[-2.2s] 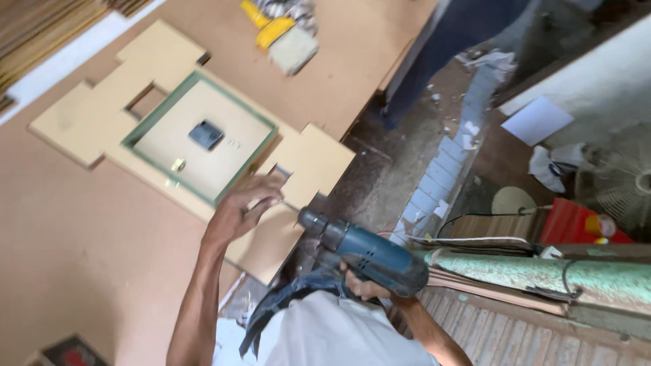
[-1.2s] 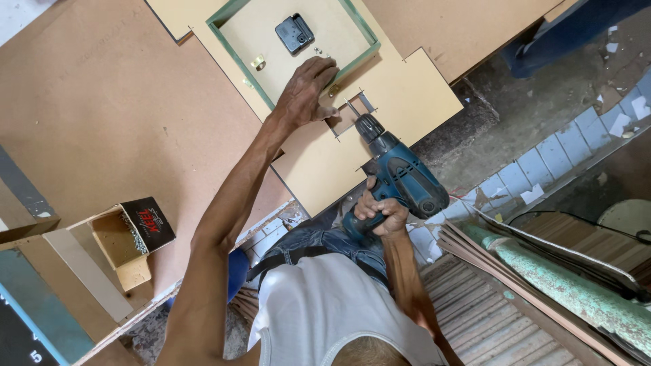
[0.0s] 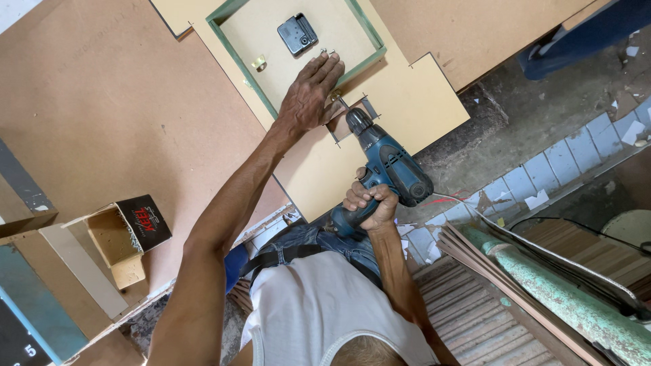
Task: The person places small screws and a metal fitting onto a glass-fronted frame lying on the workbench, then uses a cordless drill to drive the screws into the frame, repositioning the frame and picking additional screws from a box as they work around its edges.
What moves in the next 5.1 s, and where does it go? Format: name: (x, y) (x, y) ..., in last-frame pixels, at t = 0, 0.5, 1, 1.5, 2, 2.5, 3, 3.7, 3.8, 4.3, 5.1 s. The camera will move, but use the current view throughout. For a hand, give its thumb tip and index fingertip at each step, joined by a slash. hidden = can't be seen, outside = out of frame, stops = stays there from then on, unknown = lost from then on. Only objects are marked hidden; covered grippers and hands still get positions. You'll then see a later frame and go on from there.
teal power drill: (389, 169) (388, 169) (387, 168) (388, 169) (388, 170) (387, 171) (387, 171) (384, 170) (385, 170) (440, 172) (595, 161)
left hand: (347, 106)/(343, 60) (340, 101)/(343, 61) (331, 100)/(345, 69) (330, 100)/(345, 70) (334, 100)/(345, 73) (340, 104)/(344, 76) (339, 103)/(342, 76) (339, 102)/(343, 77) (339, 101)/(343, 76) (341, 98)/(349, 72) (258, 117)/(263, 89)
right hand: (375, 193)/(361, 173) (377, 194)/(361, 174) (374, 194)/(364, 179) (372, 196)/(364, 184) (372, 197)/(364, 185) (369, 198)/(363, 187) (368, 198)/(362, 187) (365, 198)/(359, 185) (365, 198)/(359, 185) (406, 206)/(401, 182) (536, 197)/(531, 157)

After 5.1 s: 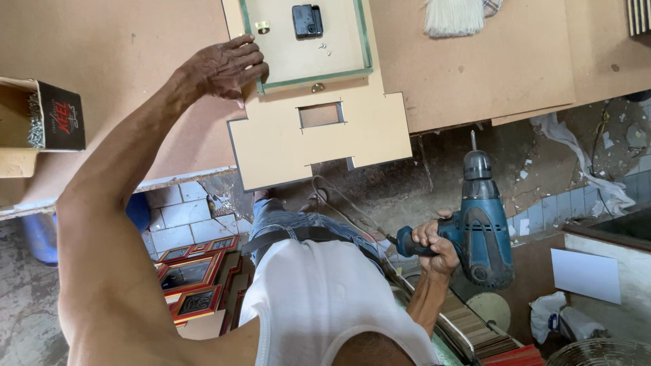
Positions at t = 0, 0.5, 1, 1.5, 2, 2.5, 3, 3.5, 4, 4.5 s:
teal power drill: (480, 229) (469, 235) (459, 214) (454, 235) (453, 235) (412, 223) (396, 219) (397, 222) (390, 220) (384, 218)
beige clock frame with green rim: (306, 28) (293, 61) (311, 51) stops
small screw: hidden hidden hidden hidden hidden (344, 99) (349, 122) (354, 127) (349, 124) (349, 129)
left hand: (235, 81)/(251, 59) (311, 154)/(299, 117) (379, 125)/(365, 91) (349, 60)/(346, 38) (335, 67)/(335, 66) (339, 94)/(344, 90) (344, 121)/(350, 121) (350, 127)/(356, 126) (344, 118)/(356, 108) (320, 122)/(335, 99)
right hand: (434, 243)/(441, 211) (429, 256)/(431, 225) (417, 237)/(421, 206) (412, 252)/(418, 223) (413, 255)/(417, 227) (383, 244)/(387, 215) (370, 243)/(375, 214) (362, 246)/(366, 219) (353, 245)/(359, 217) (349, 242)/(352, 217)

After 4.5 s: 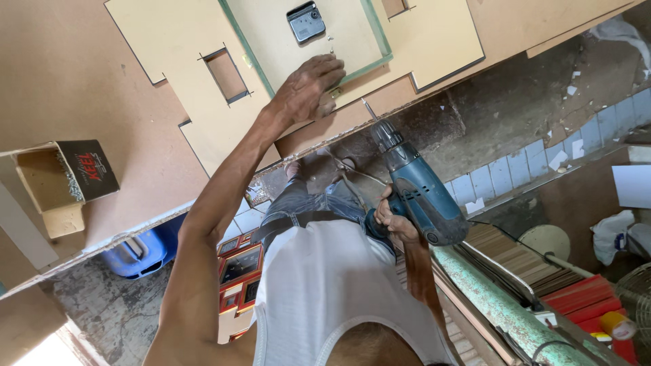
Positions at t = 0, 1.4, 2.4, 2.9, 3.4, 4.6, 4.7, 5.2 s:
teal power drill: (419, 188) (368, 172) stops
small screw: (363, 101) (335, 97) stops
left hand: (330, 99)/(340, 69) (317, 93)/(342, 67) (314, 94)/(340, 68) (312, 93)/(339, 68) (314, 98)/(341, 72) (316, 98)/(343, 73) (318, 98)/(342, 74) (325, 96)/(346, 73)
right hand: (387, 220)/(385, 192) (346, 190)/(337, 166) (348, 189)/(336, 163) (345, 187)/(335, 164) (341, 191)/(336, 170) (340, 191)/(339, 177) stops

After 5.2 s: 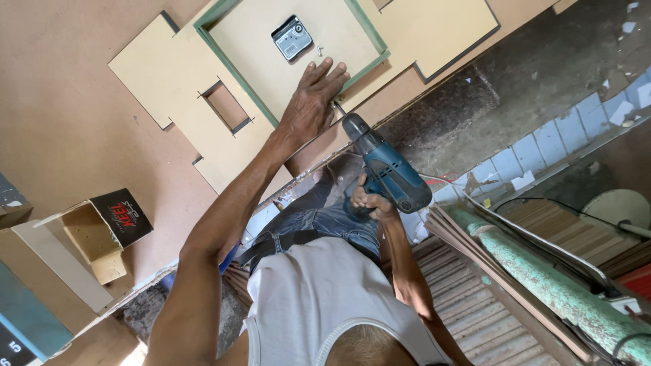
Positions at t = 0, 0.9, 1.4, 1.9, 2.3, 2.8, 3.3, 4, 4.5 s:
teal power drill: (387, 170) outside outside (554, 114) (521, 120) (502, 153) (497, 152) (499, 160) (505, 171)
small screw: hidden hidden hidden hidden hidden (397, 48) (396, 59) (400, 66) (422, 77)
left hand: (330, 102)/(346, 74) (319, 63)/(327, 51) (301, 68)/(304, 68) (306, 68)/(308, 54) (327, 73)/(326, 65) (380, 46)/(382, 40) (392, 49)/(396, 50) (391, 57)/(400, 62) (403, 73)/(409, 74)
right hand: (366, 198)/(361, 178) (592, 188)/(619, 147) (582, 131)/(583, 90) (503, 156)/(497, 121) (473, 166)/(473, 128) (471, 188)/(466, 153) (472, 191)/(460, 160) (475, 198)/(462, 168) (479, 213)/(467, 182)

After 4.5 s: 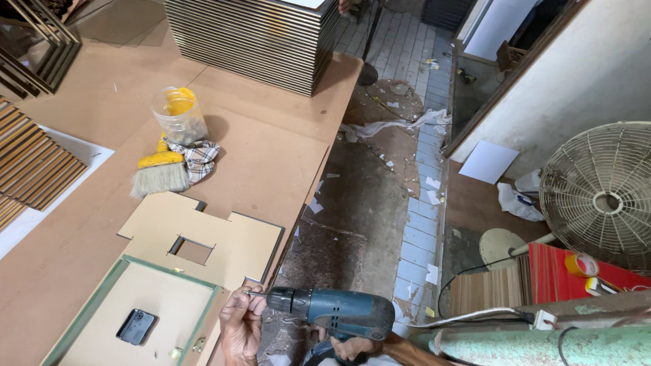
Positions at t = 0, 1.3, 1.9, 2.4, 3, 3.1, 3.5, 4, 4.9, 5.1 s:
teal power drill: (339, 312) outside (363, 341) (389, 313) (373, 304) (373, 302) (351, 291) (352, 284) (374, 295) (373, 301)
small brass fitting: (176, 353) (176, 353) hidden hidden (156, 357) outside outside outside (165, 337) (165, 337)
small screw: (249, 293) (229, 316) (269, 292) (296, 266) (282, 271) (283, 269) (261, 268) (258, 260) (287, 261) (281, 266)
left hand: (243, 294)/(249, 292) (155, 365)/(151, 347) (179, 349)/(182, 343) (168, 349)/(168, 345) (149, 362)/(146, 360) outside outside outside (152, 354)/(156, 351) (144, 359)/(152, 356)
right hand: (346, 357)/(327, 338) outside outside/(340, 355) (376, 357)/(364, 325) (372, 351)/(355, 325) (371, 348)/(352, 323) (357, 338)/(335, 319) (357, 329)/(334, 309) (374, 345)/(355, 321) (370, 351)/(351, 327)

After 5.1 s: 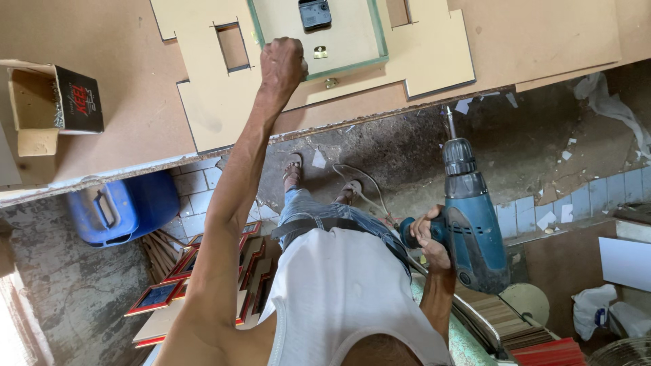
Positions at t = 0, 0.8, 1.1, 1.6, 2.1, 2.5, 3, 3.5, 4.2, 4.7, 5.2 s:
teal power drill: (471, 222) (436, 217) (436, 213) (444, 215) (448, 214) (454, 216) (443, 215) (376, 195) (339, 171) stops
small brass fitting: (320, 52) (320, 52) (320, 52) (321, 58) (333, 79) (333, 81) (332, 80) (328, 81) (321, 79) (322, 82) (325, 85)
small screw: (449, 110) (389, 109) (387, 108) (408, 110) (414, 111) (414, 115) (408, 116) (351, 106) (319, 85) (319, 86) (319, 92)
left hand: (292, 50)/(297, 55) (341, 84)/(344, 80) (294, 46)/(299, 41) (313, 50)/(313, 49) (328, 80)/(324, 76) (328, 85)/(323, 82) (330, 83)/(327, 78) (323, 85)/(320, 76) (311, 80)/(309, 70) (311, 82)/(310, 70) (318, 87)/(317, 83)
right hand: (421, 239)/(430, 211) (393, 241)/(400, 209) (393, 238)/(399, 207) (398, 243)/(404, 212) (402, 242)/(408, 211) (412, 243)/(415, 213) (402, 239)/(408, 212) (343, 218)/(347, 194) (308, 188)/(315, 167) (324, 184)/(313, 168) (322, 188)/(314, 175)

